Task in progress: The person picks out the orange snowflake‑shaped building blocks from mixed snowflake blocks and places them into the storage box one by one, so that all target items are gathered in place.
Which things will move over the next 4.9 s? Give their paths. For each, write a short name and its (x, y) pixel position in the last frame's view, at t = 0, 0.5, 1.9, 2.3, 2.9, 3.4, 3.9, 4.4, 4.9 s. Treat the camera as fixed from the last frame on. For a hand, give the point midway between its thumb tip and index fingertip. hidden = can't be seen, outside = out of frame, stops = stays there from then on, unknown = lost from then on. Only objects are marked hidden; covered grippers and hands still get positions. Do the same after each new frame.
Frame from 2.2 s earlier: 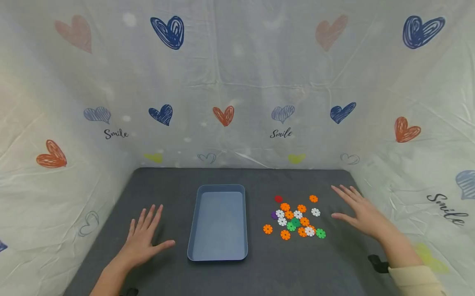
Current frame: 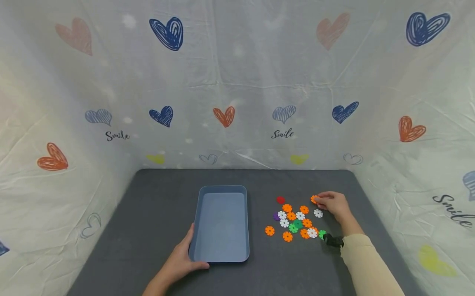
orange snowflake block: (315, 199) (305, 197) (262, 193) (247, 194) (229, 194) (217, 197) stops
right hand: (315, 198) (306, 196) (263, 192) (247, 192) (230, 192) (217, 196) (215, 197) (216, 199) (214, 195)

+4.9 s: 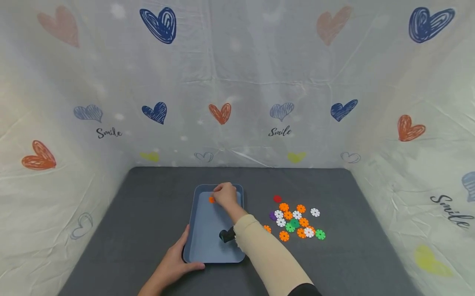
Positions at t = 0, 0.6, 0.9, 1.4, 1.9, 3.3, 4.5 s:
right hand: (210, 194) (208, 186) (217, 184) (232, 184) (251, 185) (299, 197) (301, 208)

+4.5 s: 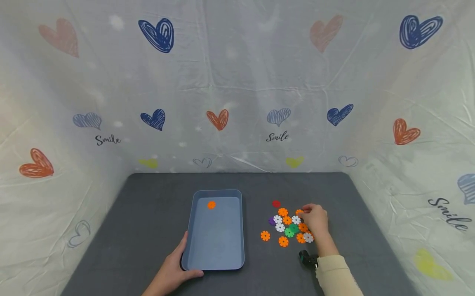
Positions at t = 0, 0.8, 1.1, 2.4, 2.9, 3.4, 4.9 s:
orange snowflake block: (300, 212) (297, 207) (287, 202) (241, 203) (221, 209) (210, 212) (209, 217)
right hand: (300, 213) (296, 205) (288, 201) (241, 202) (220, 207) (210, 211) (210, 209)

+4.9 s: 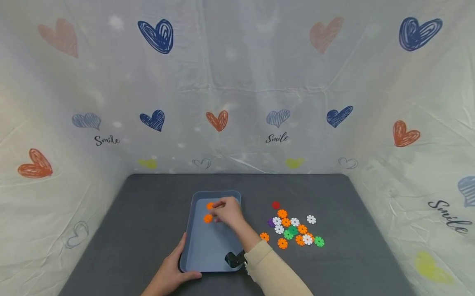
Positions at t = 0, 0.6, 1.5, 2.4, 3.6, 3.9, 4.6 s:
orange snowflake block: (282, 214) (282, 214) (282, 214) (281, 213) (272, 204) (258, 205) (227, 215)
right hand: (209, 210) (224, 203) (270, 199) (281, 211) (272, 202) (257, 204) (226, 213)

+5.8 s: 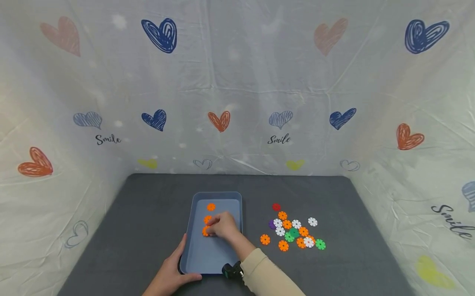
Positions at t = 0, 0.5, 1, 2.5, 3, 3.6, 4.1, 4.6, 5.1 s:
orange snowflake block: (283, 215) (283, 215) (283, 215) (283, 215) (283, 215) (283, 215) (282, 215) (281, 215) (276, 208)
right hand: (205, 230) (205, 232) (208, 226) (248, 210) (276, 211) (281, 211) (282, 214) (280, 215) (275, 208)

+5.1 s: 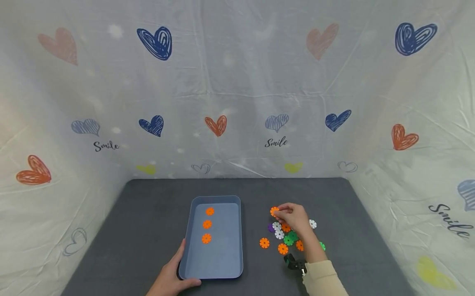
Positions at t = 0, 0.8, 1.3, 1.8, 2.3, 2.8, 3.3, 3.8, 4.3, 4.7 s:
orange snowflake block: (275, 211) (242, 220) (222, 232) (206, 250) (204, 255) stops
right hand: (274, 211) (242, 219) (221, 232) (205, 249) (202, 254) (204, 251) (210, 236) (235, 224) (258, 231) (261, 238)

